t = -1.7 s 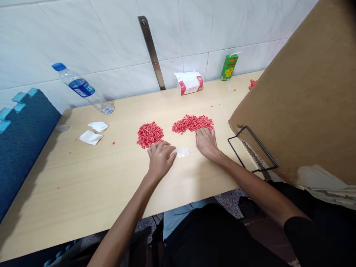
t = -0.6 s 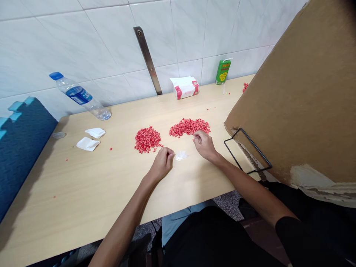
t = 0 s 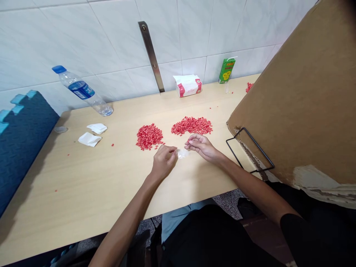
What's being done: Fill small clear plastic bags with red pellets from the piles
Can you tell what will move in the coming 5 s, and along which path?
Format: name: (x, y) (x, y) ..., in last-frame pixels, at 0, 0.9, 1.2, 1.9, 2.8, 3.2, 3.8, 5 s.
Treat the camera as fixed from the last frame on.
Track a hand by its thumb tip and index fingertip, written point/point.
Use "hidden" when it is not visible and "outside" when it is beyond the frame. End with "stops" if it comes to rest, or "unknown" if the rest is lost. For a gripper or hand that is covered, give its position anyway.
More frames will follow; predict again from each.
left hand: (175, 152)/(177, 152) (173, 151)/(174, 151) (175, 152)/(177, 152) (177, 156)/(176, 151) (182, 159)/(177, 153) (182, 159)/(177, 153) (181, 158)/(179, 155) (180, 155)/(181, 152)
right hand: (190, 142)/(190, 140) (186, 145)/(187, 145) (182, 151)/(181, 151) (184, 149)/(187, 151) (184, 154)/(189, 154) (183, 154)/(189, 154) (182, 157)/(186, 157) (181, 156)/(182, 158)

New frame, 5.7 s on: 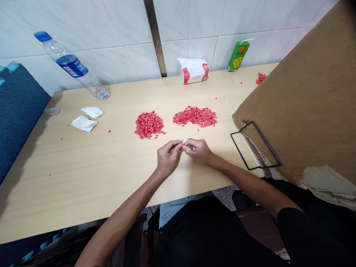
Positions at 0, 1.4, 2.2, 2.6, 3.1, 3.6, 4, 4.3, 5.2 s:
small clear plastic bag: (183, 144) (182, 145) (166, 133) hidden hidden hidden hidden hidden hidden
left hand: (181, 145)/(182, 142) (181, 145)/(183, 144) (163, 132)/(164, 130) (179, 146)/(178, 142) (178, 144)/(178, 146) (179, 144)/(178, 147) (180, 143)/(179, 147) (178, 141)/(179, 145) (182, 143)/(182, 145)
right hand: (183, 148)/(184, 151) (182, 147)/(182, 151) (194, 133)/(193, 133) (199, 129)/(199, 128) (200, 128)/(198, 128) (186, 142)/(183, 140) (185, 145)/(183, 145) (185, 145)/(183, 142) (184, 143)/(185, 143)

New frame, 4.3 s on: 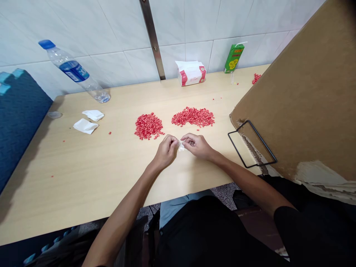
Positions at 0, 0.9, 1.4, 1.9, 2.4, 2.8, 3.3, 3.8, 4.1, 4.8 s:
small clear plastic bag: (180, 142) (181, 143) (181, 143) (181, 143) (182, 142) (182, 143) (182, 143) (182, 143) (182, 144) (165, 133)
left hand: (176, 141)/(177, 145) (180, 143)/(180, 145) (179, 143)/(179, 147) (179, 143)/(179, 147) (181, 144)/(181, 145) (181, 145)/(181, 145) (181, 145)/(181, 145) (181, 146)/(181, 146) (181, 146)/(180, 146) (162, 133)/(161, 131)
right hand: (183, 145)/(181, 142) (182, 143)/(183, 143) (182, 141)/(183, 142) (182, 142)/(183, 143) (183, 141)/(183, 142) (183, 142)/(182, 143) (182, 143)/(182, 144) (182, 144)/(183, 145) (182, 144)/(182, 145) (197, 127)/(197, 128)

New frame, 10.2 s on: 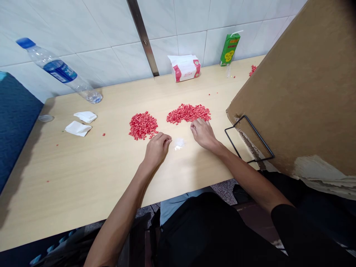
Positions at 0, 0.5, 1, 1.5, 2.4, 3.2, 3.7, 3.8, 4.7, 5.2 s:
small clear plastic bag: hidden hidden hidden (169, 143) (178, 142) stops
left hand: (170, 140)/(171, 141) (166, 139)/(169, 139) (168, 147)/(171, 144) (166, 143)/(166, 143) (173, 143)/(174, 143) (176, 144)/(176, 144) stops
right hand: (192, 127)/(191, 128) (192, 127)/(191, 128) (193, 127)/(191, 128) (192, 126)/(191, 128) (181, 138)/(181, 139) (178, 142)/(181, 142) (178, 140)/(178, 142) stops

